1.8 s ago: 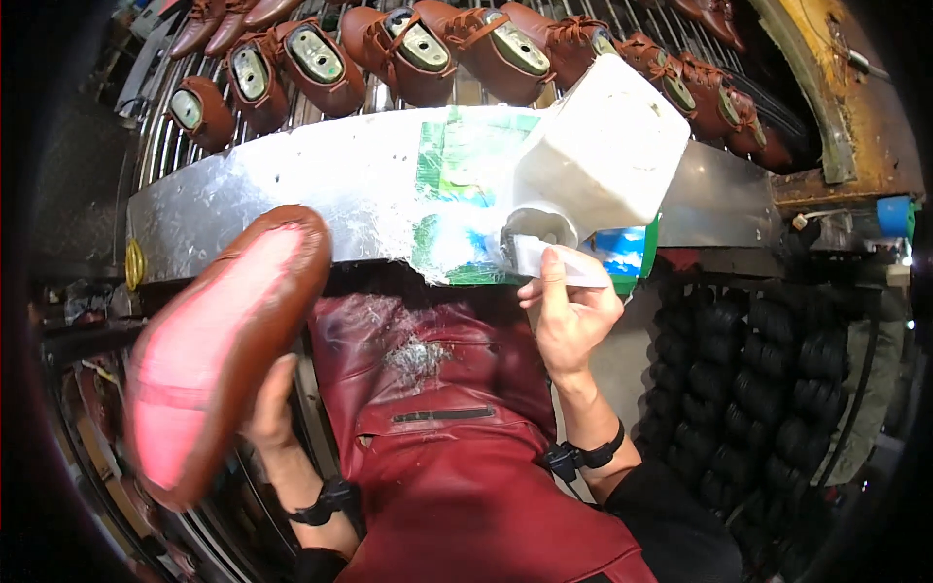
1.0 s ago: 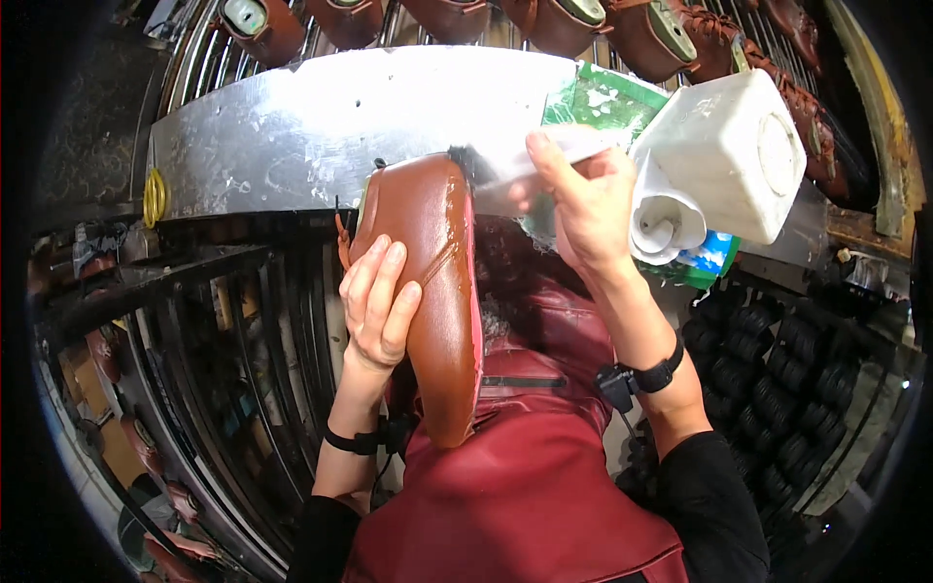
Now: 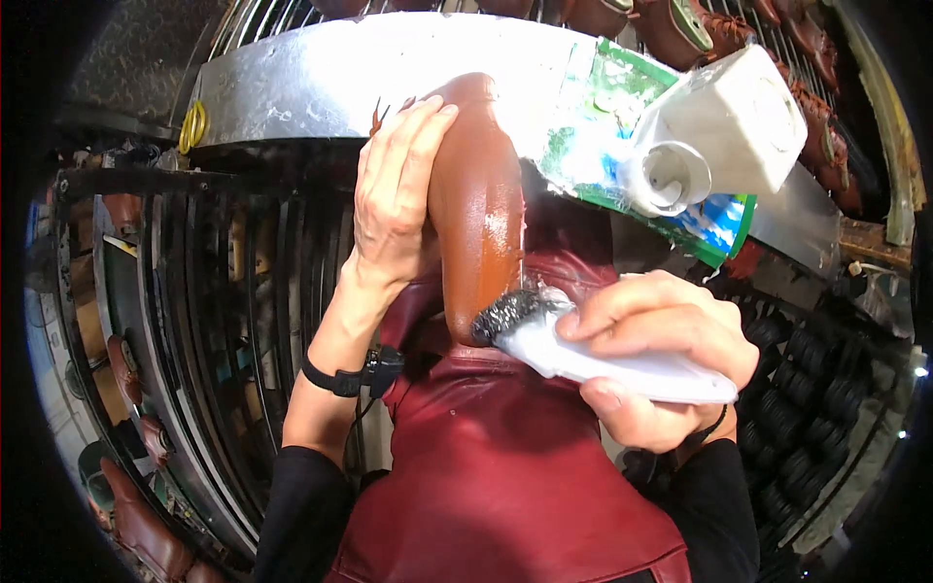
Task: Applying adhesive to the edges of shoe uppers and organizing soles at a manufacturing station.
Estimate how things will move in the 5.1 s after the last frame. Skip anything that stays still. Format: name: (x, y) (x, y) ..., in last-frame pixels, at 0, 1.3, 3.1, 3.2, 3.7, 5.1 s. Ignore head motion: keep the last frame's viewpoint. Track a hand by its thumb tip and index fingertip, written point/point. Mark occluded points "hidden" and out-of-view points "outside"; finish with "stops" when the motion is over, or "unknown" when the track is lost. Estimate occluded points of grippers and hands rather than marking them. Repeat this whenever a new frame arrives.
brown leather shoe upper: (474, 204) (481, 241) (472, 186) (455, 202) (470, 208) (293, 68)
white-handled glue brush: (601, 354) (676, 194) (618, 102) (605, 214) (706, 245) (695, 191)
left hand: (449, 177)/(448, 110) (437, 283)/(441, 209) (408, 156)/(464, 138) (382, 181)/(438, 152) (425, 331)/(384, 231) (256, 14)/(252, 12)
right hand: (585, 387)/(598, 340) (719, 184)/(694, 187) (638, 90)/(624, 92) (647, 183)/(627, 201) (713, 255)/(711, 242) (698, 208)/(718, 182)

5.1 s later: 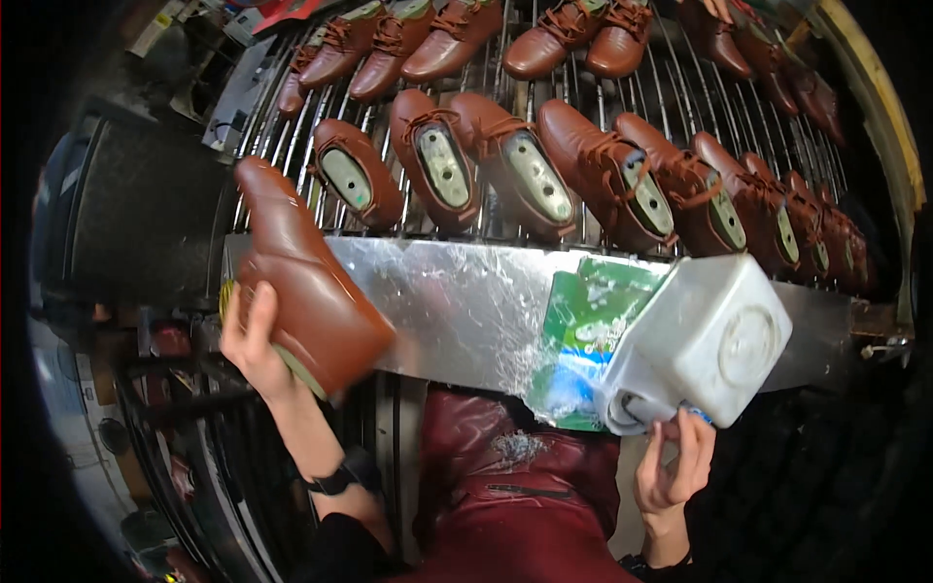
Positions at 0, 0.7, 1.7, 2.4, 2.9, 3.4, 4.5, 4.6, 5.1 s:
brown leather shoe upper: (311, 284) (284, 183) hidden hidden hidden (288, 177) stops
brown leather shoe upper: (434, 160) (414, 148) hidden hidden hidden (452, 132) stops
black rubber sole: hidden hidden hidden hidden hidden (855, 474) (889, 257) (889, 222) (855, 195)
black rubber sole: hidden hidden hidden hidden hidden (748, 417) (818, 315) (871, 275) (851, 195)
left hand: (261, 285)/(257, 261) (290, 175)/(271, 175) (612, 111)/(612, 90) unknown
right hand: (663, 422)/(680, 407) (438, 228)/(472, 210) (736, 545)/(750, 523) unknown

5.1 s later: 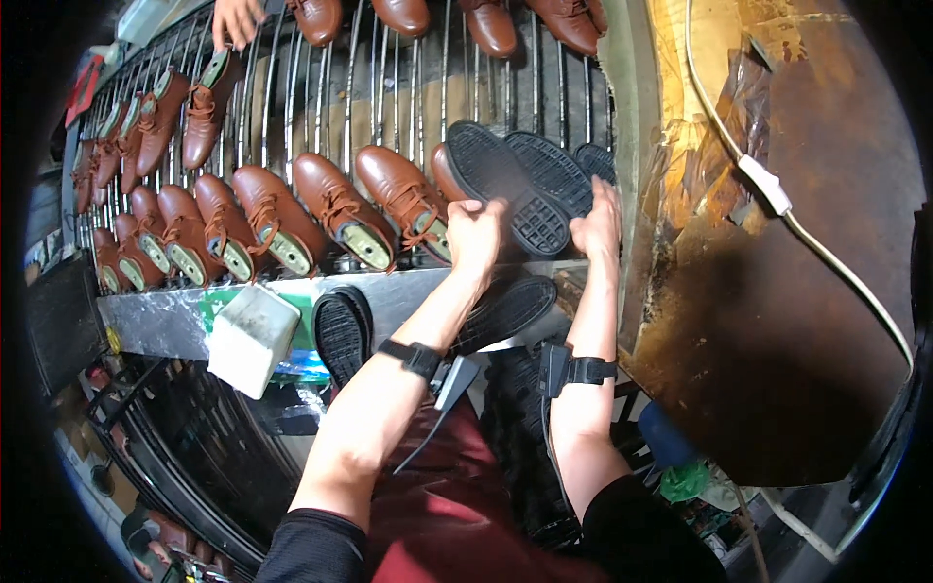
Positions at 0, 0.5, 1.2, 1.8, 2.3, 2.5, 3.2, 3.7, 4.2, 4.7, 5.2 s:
black rubber sole: (554, 172) (566, 194) (566, 194) (566, 194) (566, 194) (566, 194) hidden hidden hidden hidden hidden
black rubber sole: (343, 335) (334, 346) (327, 204) (317, 232) stops
black rubber sole: (503, 313) (485, 318) (434, 214) (410, 197) stops
black rubber sole: hidden hidden (354, 319) (360, 330) (219, 246) (227, 209) hidden hidden hidden hidden (178, 316)
black rubber sole: hidden hidden (440, 348) (480, 308) (301, 264) (238, 209) hidden hidden hidden hidden (207, 317)
black rubber sole: (563, 563) (563, 563) (563, 563) (563, 563) (563, 563) (563, 563) (563, 563) (563, 563) outside (530, 528) (147, 317)
black rubber sole: (555, 576) (555, 576) (555, 576) (555, 576) (555, 576) (555, 576) (555, 576) (555, 574) outside (583, 533) (211, 306)
left hand: (492, 212)/(480, 219) (351, 369)/(328, 365) (342, 198)/(334, 213) (357, 368)/(334, 361) (213, 268)/(204, 257) (225, 217)/(225, 221) (411, 323)/(429, 299) outside outside outside/(508, 572) (154, 343)/(146, 323)
right hand: (581, 219)/(601, 177) (452, 322)/(479, 337) (440, 284)/(493, 239) (437, 333)/(479, 333) (334, 345)/(369, 288) (271, 251)/(296, 197) (451, 498)/(455, 495) outside outside outside (234, 401)/(230, 352)

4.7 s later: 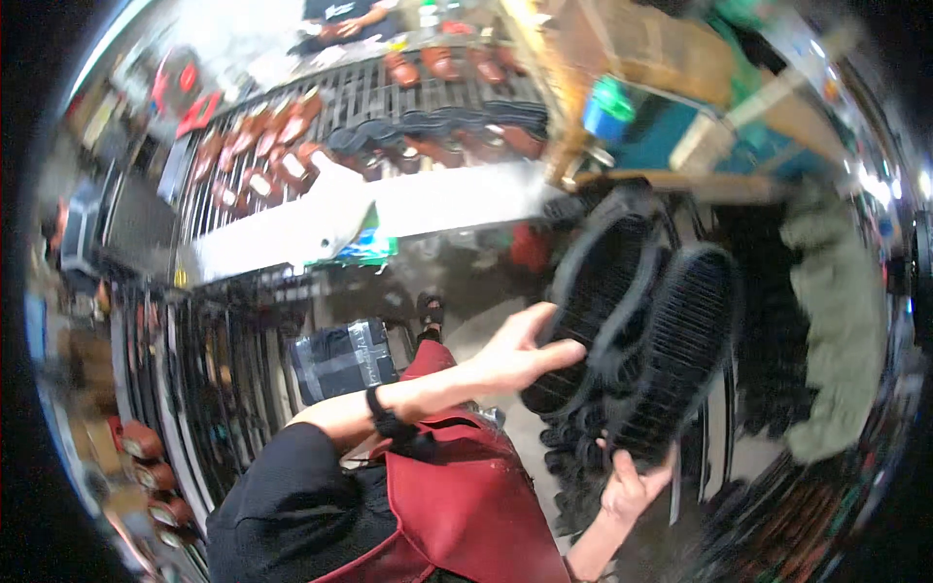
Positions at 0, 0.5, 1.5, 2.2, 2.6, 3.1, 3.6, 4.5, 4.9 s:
black rubber sole: (590, 306) (280, 160) hidden hidden hidden hidden hidden hidden (323, 142)
black rubber sole: (674, 354) (331, 138) hidden hidden hidden hidden hidden hidden (347, 136)
black rubber sole: hidden hidden hidden hidden hidden (575, 502) (548, 514) (456, 342) (381, 268)
black rubber sole: hidden hidden hidden hidden hidden (593, 529) (529, 540) (539, 394) (442, 203)
left hand: (581, 358)/(576, 321) (281, 167)/(279, 162) (274, 133)/(270, 139) (521, 495)/(521, 487) (535, 522)/(527, 518) (567, 501)/(560, 501) (534, 511)/(532, 507) (434, 358)/(431, 340) (369, 290)/(363, 287)
right hand: (622, 452)/(665, 425) (346, 150)/(352, 141) (345, 117)/(356, 116) (489, 507)/(483, 504) (503, 532)/(499, 527) (571, 528)/(567, 528) (513, 542)/(511, 535) (558, 437)/(558, 428) (493, 240)/(483, 225)

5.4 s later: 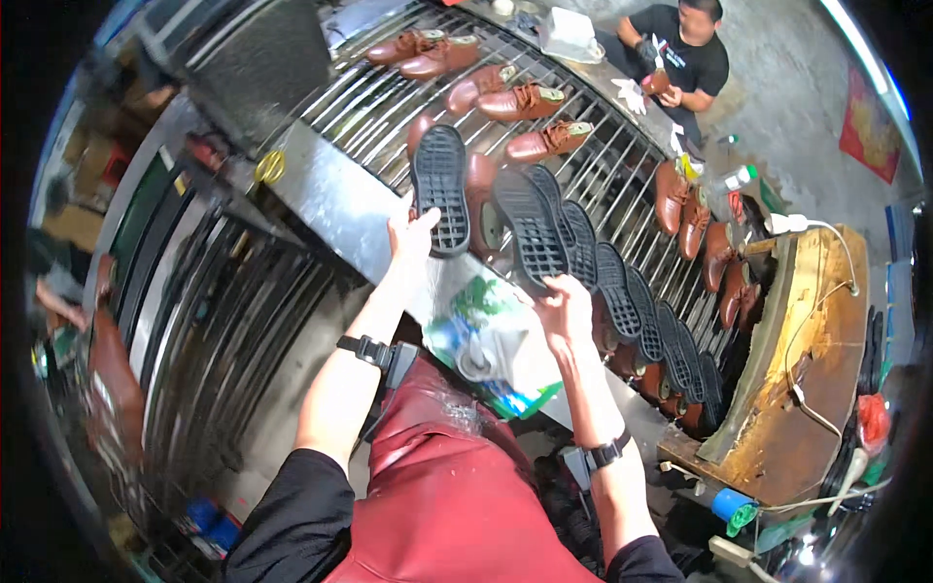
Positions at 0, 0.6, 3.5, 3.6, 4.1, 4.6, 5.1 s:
white-handled glue brush: hidden hidden (491, 392) (489, 391) (474, 412) (431, 338) (435, 336)
black rubber sole: (440, 189) (440, 139) (445, 210) stops
black rubber sole: (529, 230) (484, 176) hidden hidden hidden hidden hidden
brown leather shoe upper: hidden hidden (389, 276) (389, 276) (376, 331) stops
left hand: (436, 213)/(429, 187) (437, 161)/(436, 154) (383, 283)/(381, 255) (381, 277)/(383, 257) (361, 323)/(367, 291) (370, 329)/(373, 324) (374, 327)/(378, 322)
right hand: (555, 284)/(558, 288) (504, 220)/(496, 223) (484, 385)/(490, 384) (482, 384)/(488, 383) (470, 408)/(474, 405) (430, 335)/(429, 332) (434, 334)/(434, 331)

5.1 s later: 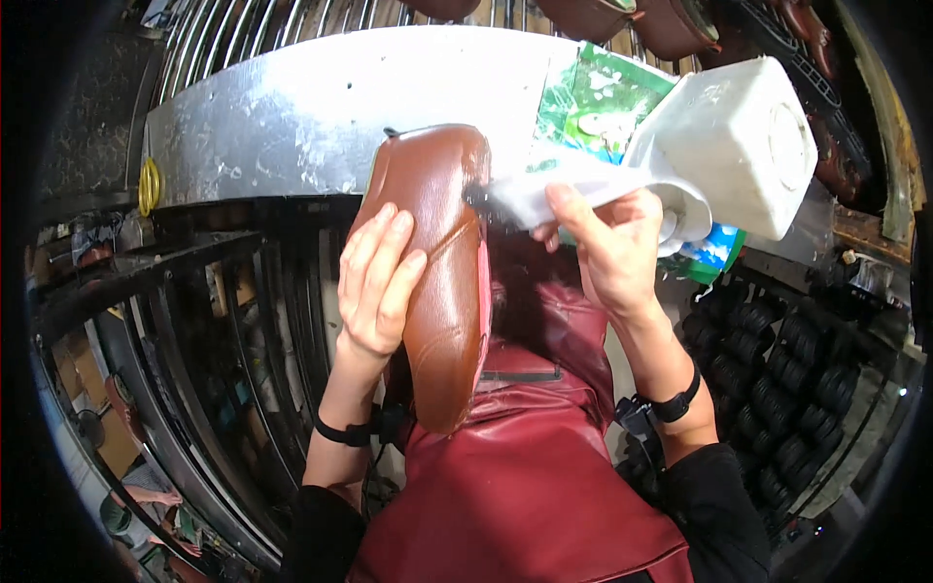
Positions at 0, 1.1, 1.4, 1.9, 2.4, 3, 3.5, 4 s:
white-handled glue brush: (557, 195) (606, 467) (711, 379) (719, 238) (688, 246) (611, 389) (601, 447) (686, 410)
brown leather shoe upper: (430, 270) (463, 263) (471, 175) (419, 56) (493, 263) (480, 289) (449, 281) (457, 266)
left hand: (417, 262)/(415, 247) (419, 222)/(430, 161) (438, 179)/(442, 83) (391, 170)/(369, 73) (454, 331)/(429, 227) (422, 316)/(440, 232) (387, 258)/(413, 222) (410, 267)/(436, 216)
right hand: (555, 190)/(547, 186) (582, 490)/(593, 453) (674, 426)/(711, 359) (720, 231)/(711, 223) (715, 235)/(688, 239) (610, 397)/(605, 379) (584, 454)/(596, 432) (663, 425)/(665, 377)

